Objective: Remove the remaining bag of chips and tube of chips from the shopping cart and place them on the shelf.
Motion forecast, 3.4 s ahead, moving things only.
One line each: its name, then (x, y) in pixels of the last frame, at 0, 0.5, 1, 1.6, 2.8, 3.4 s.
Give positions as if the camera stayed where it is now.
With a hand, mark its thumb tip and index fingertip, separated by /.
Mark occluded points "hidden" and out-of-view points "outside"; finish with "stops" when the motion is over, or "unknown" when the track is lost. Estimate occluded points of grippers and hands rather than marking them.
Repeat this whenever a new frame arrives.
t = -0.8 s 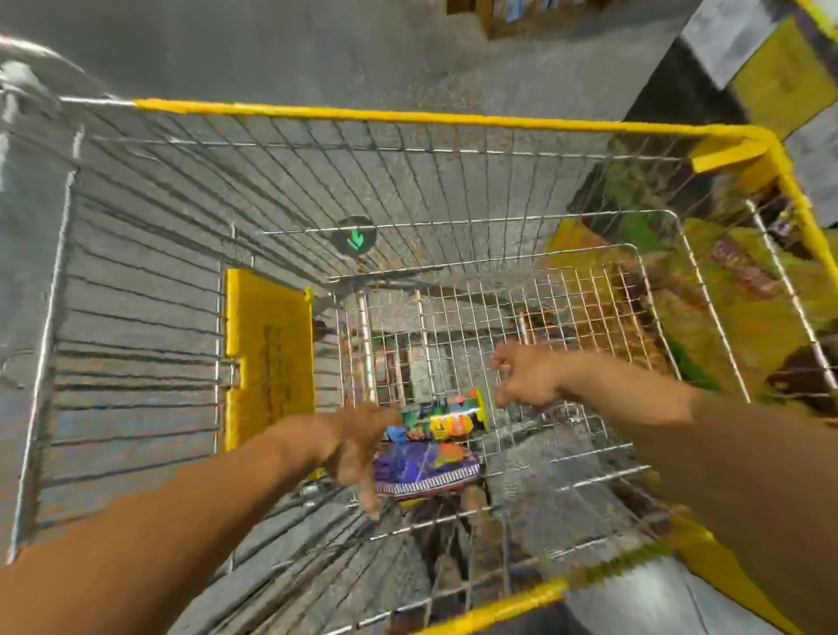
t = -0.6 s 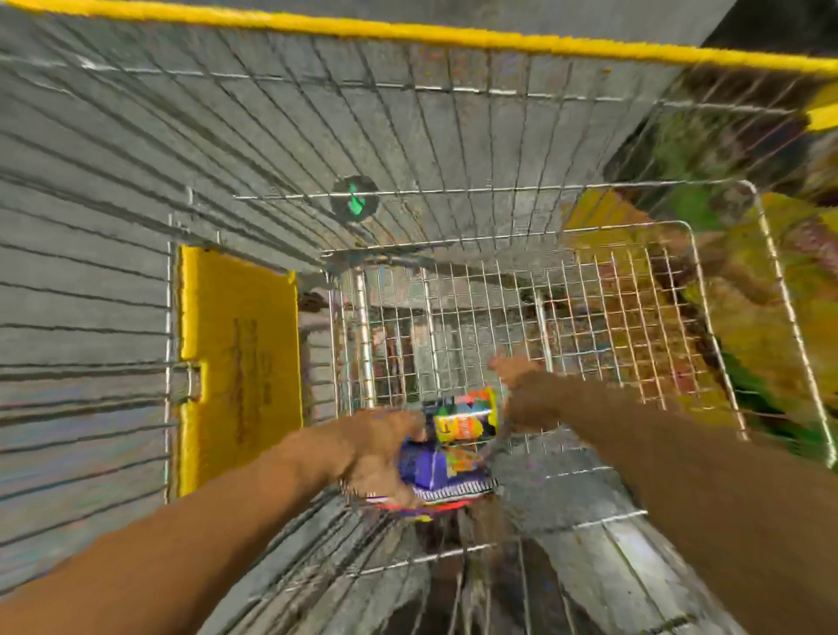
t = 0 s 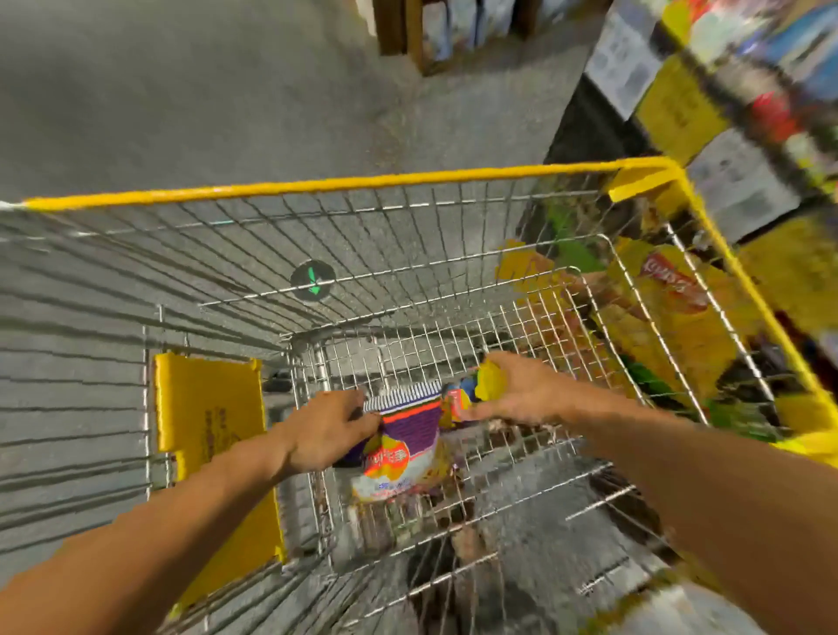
purple and white Lay's chip bag: (399, 448) (554, 460) outside hidden hidden hidden
blue chip tube with yellow lid: (465, 397) (745, 434) hidden hidden hidden hidden
left hand: (388, 414)/(361, 431) (612, 467)/(527, 351) outside unknown
right hand: (465, 421)/(479, 377) (822, 442)/outside unknown

